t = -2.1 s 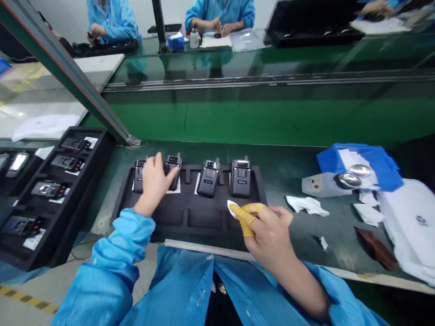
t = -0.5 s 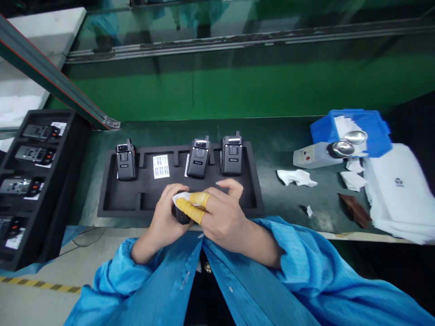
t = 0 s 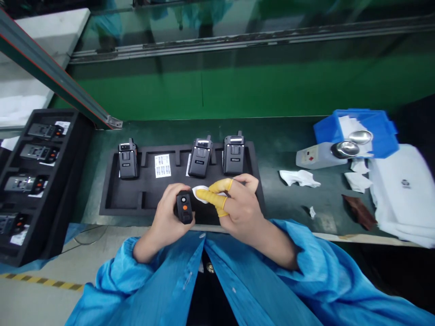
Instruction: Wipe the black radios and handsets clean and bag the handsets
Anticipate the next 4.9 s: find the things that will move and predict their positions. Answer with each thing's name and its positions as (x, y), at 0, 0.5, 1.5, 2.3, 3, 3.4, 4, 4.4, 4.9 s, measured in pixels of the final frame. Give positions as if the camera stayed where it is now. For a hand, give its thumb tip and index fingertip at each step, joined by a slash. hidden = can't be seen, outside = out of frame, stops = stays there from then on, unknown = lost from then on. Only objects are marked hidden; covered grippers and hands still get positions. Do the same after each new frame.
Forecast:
black handheld radio: (184, 207) (184, 206) (189, 210) (186, 209) (168, 176) (165, 154) stops
black handheld radio: (200, 158) (200, 158) (200, 158) (200, 158) (200, 158) (200, 158) (200, 156) (205, 202) (205, 205)
small white wiping cloth: (199, 191) (199, 189) (190, 206) (190, 193) (226, 188) (240, 182) (243, 182) (226, 179) (209, 193)
left hand: (189, 209)/(190, 190) (188, 209)/(190, 191) (190, 214)/(195, 193) (190, 210)/(192, 193) (178, 179)/(162, 154) (171, 146)/(153, 129) (204, 170)/(190, 140) (201, 213)/(215, 188) (206, 213)/(217, 191)
right hand: (221, 198)/(193, 193) (218, 196)/(201, 196) (211, 208)/(182, 207) (205, 206)/(196, 211) (239, 201)/(229, 200) (249, 193)/(238, 186) (251, 189)/(241, 187) (240, 187)/(223, 179) (227, 205)/(208, 202)

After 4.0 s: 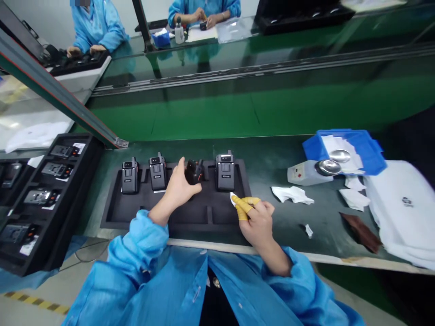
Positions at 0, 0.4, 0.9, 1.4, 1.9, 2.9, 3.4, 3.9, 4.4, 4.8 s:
black handheld radio: (194, 172) (195, 217) (195, 219) (197, 219) (197, 218) (195, 217) (196, 217) (196, 193) (195, 169) (192, 168)
small white wiping cloth: (233, 197) (212, 195) (197, 207) (203, 203) (204, 210) (205, 216) (227, 205) (234, 202) stops
left hand: (196, 186)/(184, 158) (192, 227)/(204, 203) (197, 227)/(205, 205) (196, 225)/(206, 205) (198, 225)/(204, 204) (194, 225)/(203, 203) (196, 224)/(203, 203) (205, 201)/(199, 176) (210, 163)/(196, 141) (235, 177)/(225, 145)
right hand: (242, 205)/(232, 202) (224, 202)/(209, 195) (212, 219)/(196, 216) (220, 211)/(202, 209) (218, 224)/(211, 234) (222, 219)/(200, 217) (243, 216)/(226, 209) (244, 210)/(231, 202) stops

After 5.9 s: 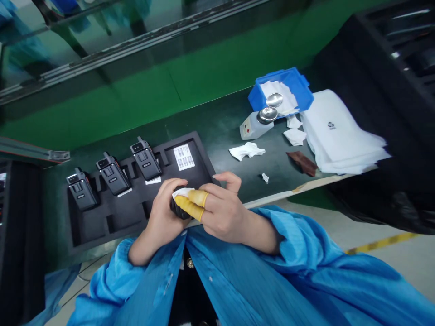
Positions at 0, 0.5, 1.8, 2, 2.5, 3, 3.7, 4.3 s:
small white wiping cloth: (181, 194) (184, 187) (178, 189) (180, 194) (191, 185) (194, 185) (202, 180) (206, 180)
right hand: (197, 203)/(183, 209) (207, 193)/(184, 192) (201, 196)/(182, 196) (200, 201)/(179, 202) (210, 193)/(188, 189) (213, 191)/(198, 191) (214, 185)/(199, 178) (217, 186)/(203, 179)

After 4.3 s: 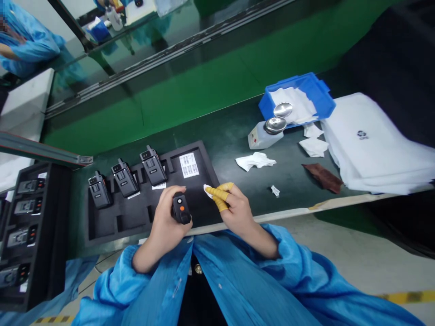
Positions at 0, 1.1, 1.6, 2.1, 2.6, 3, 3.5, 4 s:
black handheld radio: (181, 208) (186, 160) stops
small white wiping cloth: (207, 189) (274, 121) (214, 141) (179, 146) (189, 145) (176, 144) (186, 140) (189, 141)
left hand: (183, 213)/(185, 191) (200, 198)/(195, 184) (185, 221)/(193, 216) (208, 216)/(200, 188) (210, 208)/(201, 186) stops
right hand: (219, 196)/(204, 188) (285, 131)/(271, 132) (222, 146)/(214, 147) (185, 148)/(184, 151) (194, 147)/(193, 152) (181, 147)/(181, 151) (191, 142)/(191, 148) (195, 143)/(197, 149)

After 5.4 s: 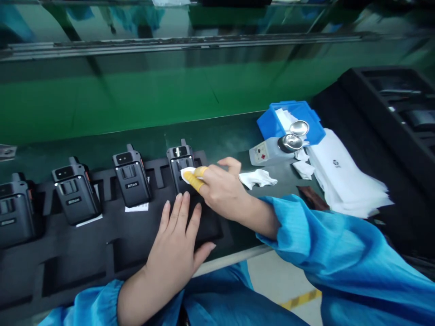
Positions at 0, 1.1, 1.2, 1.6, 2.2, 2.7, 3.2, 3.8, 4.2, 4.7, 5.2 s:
small white wiping cloth: (187, 173) (185, 173) (190, 173) (204, 176) (301, 134) (209, 135) (117, 156) (120, 159) (119, 157) (132, 155) (129, 156)
left hand: (211, 239)/(200, 204) (212, 239)/(201, 206) (212, 239)/(200, 205) (210, 238)/(200, 205) (204, 236)/(200, 205) (149, 233)/(151, 210) (149, 227)/(148, 206) (151, 227)/(149, 206) (152, 228)/(151, 206) stops
right hand: (197, 179)/(194, 182) (192, 183)/(192, 191) (197, 182)/(195, 189) (216, 184)/(214, 195) (317, 142)/(299, 148) (226, 144)/(211, 144) (121, 158)/(126, 163) (129, 163)/(135, 168) (126, 162)/(134, 166) (139, 163)/(142, 169) (133, 161)/(140, 168)

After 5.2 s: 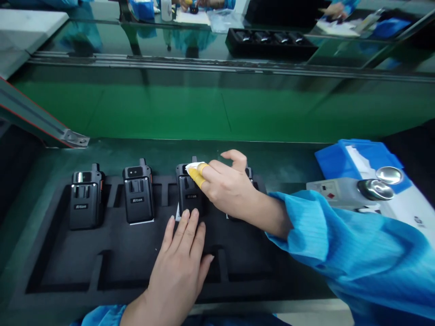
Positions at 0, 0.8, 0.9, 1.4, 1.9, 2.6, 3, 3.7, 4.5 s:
small white wiping cloth: (194, 168) (213, 166) (216, 170) (193, 192) (197, 192) (191, 172) (127, 169) (136, 167) (140, 171)
left hand: (207, 248)/(205, 224) (207, 248)/(205, 226) (207, 249)/(205, 227) (206, 248)/(204, 226) (206, 249)/(203, 226) (158, 251)/(159, 232) (155, 246)/(155, 224) stops
right hand: (201, 175)/(199, 180) (226, 171)/(221, 182) (231, 177)/(226, 186) (202, 203)/(203, 211) (203, 204)/(199, 207) (203, 178)/(199, 184) (130, 170)/(135, 174) (142, 172)/(147, 177) (146, 178)/(147, 181)

